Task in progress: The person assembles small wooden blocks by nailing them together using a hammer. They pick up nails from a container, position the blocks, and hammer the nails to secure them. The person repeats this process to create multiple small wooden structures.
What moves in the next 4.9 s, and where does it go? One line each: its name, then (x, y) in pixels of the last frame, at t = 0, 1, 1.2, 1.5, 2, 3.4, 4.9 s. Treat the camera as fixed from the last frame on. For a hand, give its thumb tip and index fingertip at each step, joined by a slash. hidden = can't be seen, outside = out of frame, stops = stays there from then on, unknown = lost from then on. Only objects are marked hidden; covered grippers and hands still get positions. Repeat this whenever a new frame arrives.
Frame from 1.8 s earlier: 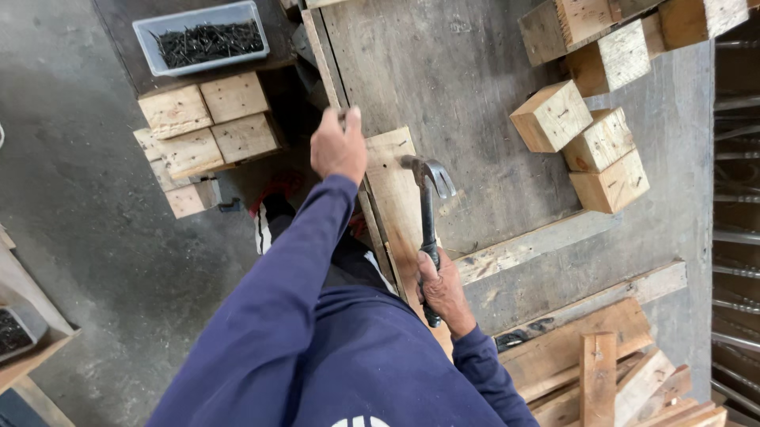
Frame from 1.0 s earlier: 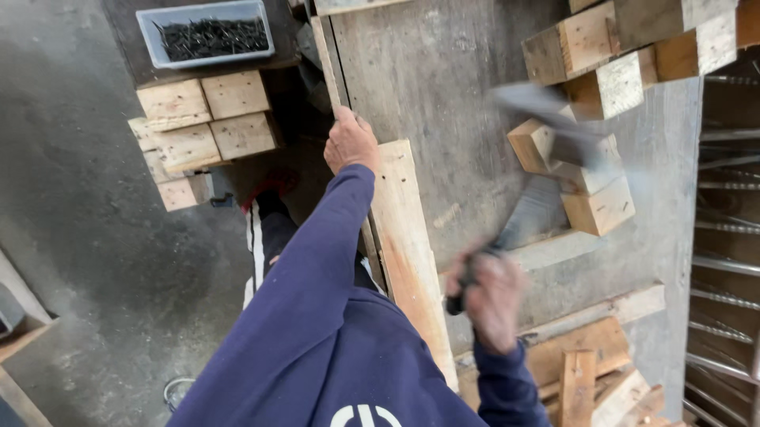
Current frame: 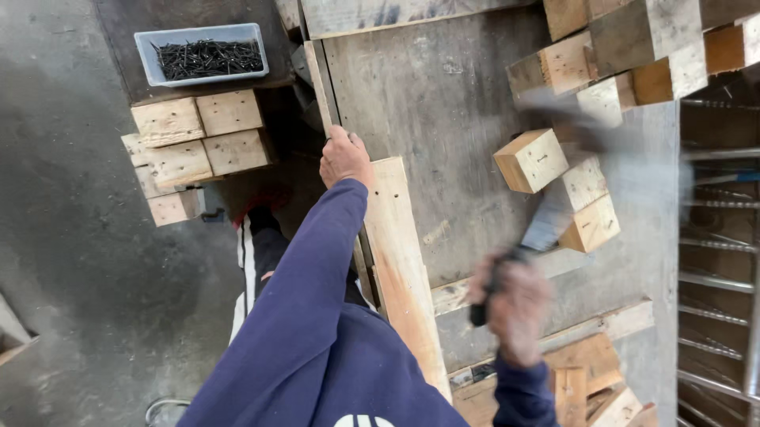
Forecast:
claw hammer: (546, 219) (388, 269) (386, 292) (354, 279) (327, 269) (314, 256) (398, 355)
bunch of black nails: hidden hidden hidden hidden (333, 181) (350, 183) hidden
left hand: (351, 129)/(341, 135) (367, 150)/(354, 158) (361, 159)/(344, 159) (353, 145)/(342, 154) (347, 166)/(353, 164) (355, 197)/(363, 192) (395, 128)/(383, 130)
right hand: (513, 271)/(497, 262) (391, 292)/(375, 297) (377, 297)/(355, 298) (345, 283)/(330, 285) (316, 280)/(304, 288) (288, 287)/(277, 291) (338, 375)/(335, 344)

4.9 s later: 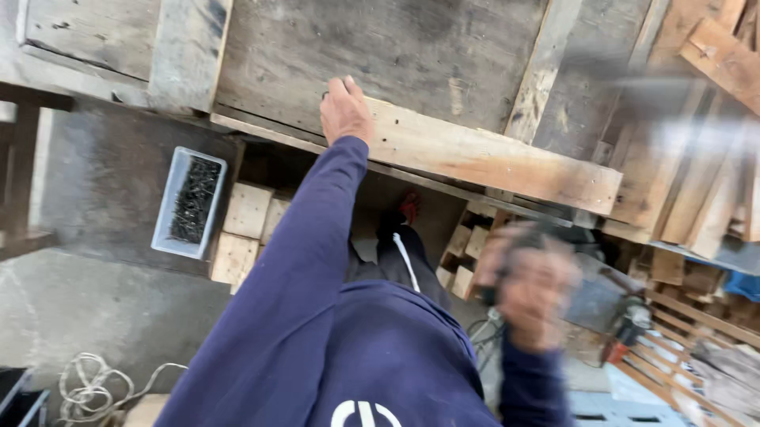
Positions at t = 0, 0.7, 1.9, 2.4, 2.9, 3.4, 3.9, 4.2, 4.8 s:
claw hammer: (558, 196) (422, 200) (545, 112) stops
plank with nailed-on blocks: (481, 157) (481, 157) outside outside outside outside outside outside outside
pale wooden block: outside outside outside outside outside outside outside (446, 25) (439, 44)
left hand: (348, 68)/(344, 82) (349, 64)/(341, 84) outside outside outside outside outside outside outside
right hand: (543, 269)/(513, 253) (429, 225)/(426, 238) (573, 113)/(552, 121) outside outside outside outside (464, 10)/(471, 11) outside

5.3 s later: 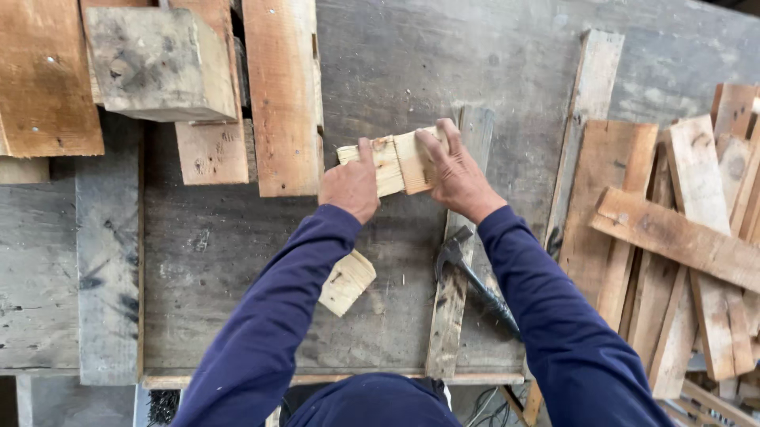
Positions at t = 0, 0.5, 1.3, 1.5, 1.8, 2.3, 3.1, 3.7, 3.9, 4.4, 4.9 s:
pale wooden block: (346, 282) (346, 282) (346, 282) (346, 282) (346, 282) (346, 282) (325, 365) (324, 371) (307, 368) (320, 385) (320, 385)
pale wooden block with knot: (373, 166) (358, 209) (395, 370) (410, 368) (406, 373) (406, 373) (406, 373) (402, 372) (401, 375) (432, 407) (447, 405)
wooden block with bent nails: (420, 159) (403, 211) (503, 380) (494, 368) (496, 372) stops
bunch of black nails: hidden hidden hidden hidden hidden (301, 370) hidden hidden hidden hidden (514, 367)
left hand: (366, 178)/(358, 131) (347, 228)/(348, 176) (386, 387)/(393, 340) (396, 388)/(405, 337) (402, 391)/(380, 336) (326, 364)/(306, 340) (315, 374)/(300, 344) (308, 397)/(295, 330) (294, 396)/(277, 329) (421, 357)/(419, 366) (528, 326)/(527, 334)
right hand: (429, 177)/(412, 121) (404, 240)/(401, 179) (489, 402)/(514, 361) (490, 391)/(506, 355) (497, 392)/(506, 358) (360, 366)/(387, 317) (336, 395)/(330, 345) (399, 386)/(402, 347) (399, 383)/(401, 350) (434, 393)/(449, 358) (688, 257)/(671, 247)

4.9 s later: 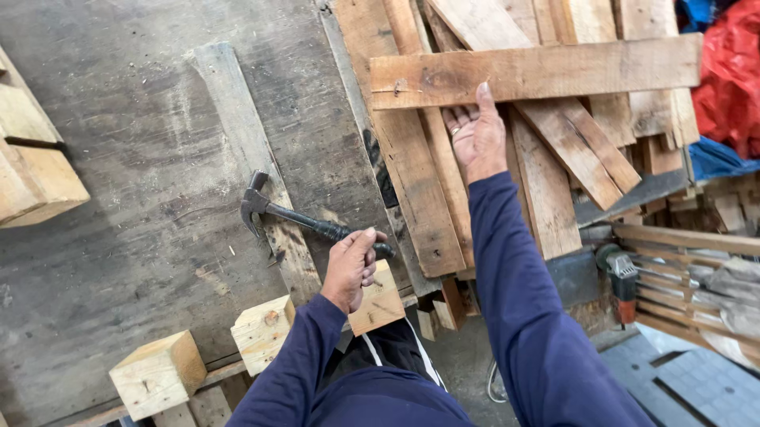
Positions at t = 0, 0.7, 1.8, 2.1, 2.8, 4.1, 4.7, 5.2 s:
wooden block with bent nails: (378, 299) (378, 299) (378, 299) (378, 299) (362, 275) (370, 266) (368, 264) (368, 257)
loose wooden plank: (534, 71) (438, 272) (241, 349) (249, 357) (263, 354) (269, 347) stops
bunch of black nails: (373, 280) (294, 266) hidden hidden hidden hidden hidden hidden
left hand: (370, 233)/(379, 242) (282, 232)/(286, 253) (147, 390)/(164, 394) (262, 378)/(230, 368) (374, 322)/(349, 270) (377, 324)/(358, 272) stops
right hand: (481, 80)/(471, 80) (368, 225)/(357, 201) (409, 288)/(407, 279) (386, 327)/(404, 284) (395, 314)/(389, 261) (402, 307)/(398, 253) stops

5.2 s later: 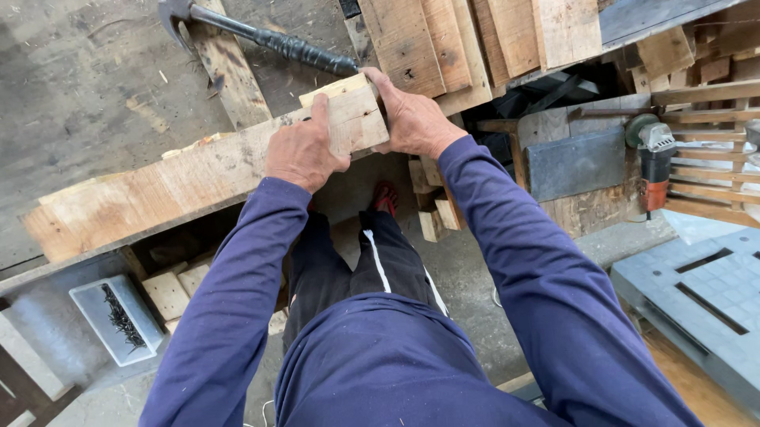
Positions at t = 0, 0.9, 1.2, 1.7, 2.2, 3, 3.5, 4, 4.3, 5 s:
loose wooden plank: (208, 173) (218, 172) (217, 169) (209, 173) (201, 176) (194, 175) (181, 182) stops
bunch of black nails: hidden hidden hidden (286, 127) hidden hidden hidden hidden hidden (313, 228)
left hand: (345, 160)/(317, 94) (372, 152)/(347, 89) (372, 155)/(346, 85) (272, 100)/(281, 100) (275, 186)/(282, 186) (157, 204)/(175, 212) (154, 209)/(175, 216) (164, 213)/(185, 221) (161, 212)/(182, 218) (296, 206)/(299, 197)
right hand: (376, 150)/(364, 68) (367, 152)/(363, 62) (369, 151)/(364, 63) (393, 164)/(403, 87) (358, 169)/(337, 80) (359, 152)/(322, 87) (357, 153)/(326, 86) (359, 155)/(328, 89) (356, 156)/(327, 87) (395, 182)/(401, 130)

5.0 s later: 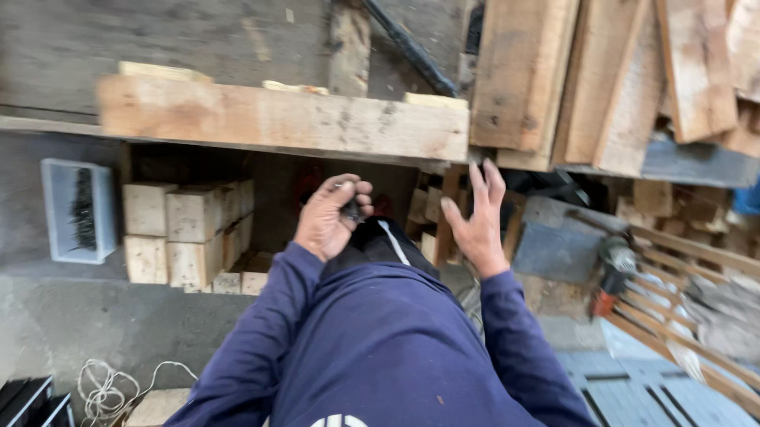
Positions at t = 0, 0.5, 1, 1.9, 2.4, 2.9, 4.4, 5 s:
loose wooden plank: (285, 119) (285, 119) (285, 122) (300, 113) (298, 120) (297, 125) (291, 117) (291, 117)
bunch of black nails: (351, 210) (375, 209) (281, 186) hidden hidden hidden hidden (393, 176)
left hand: (347, 184)/(352, 178) (369, 186)/(370, 184) (260, 161)/(268, 158) (379, 100)/(366, 94) (374, 119)/(371, 130) (359, 145)/(359, 161) (362, 172)/(371, 171) (404, 144)/(405, 153)
right hand: (442, 203)/(471, 163) (393, 219)/(390, 186) (336, 127)/(343, 89) (370, 140)/(349, 143) (418, 177)/(414, 178) (475, 135)/(471, 133) (464, 152)/(462, 146) (464, 160)/(461, 160)

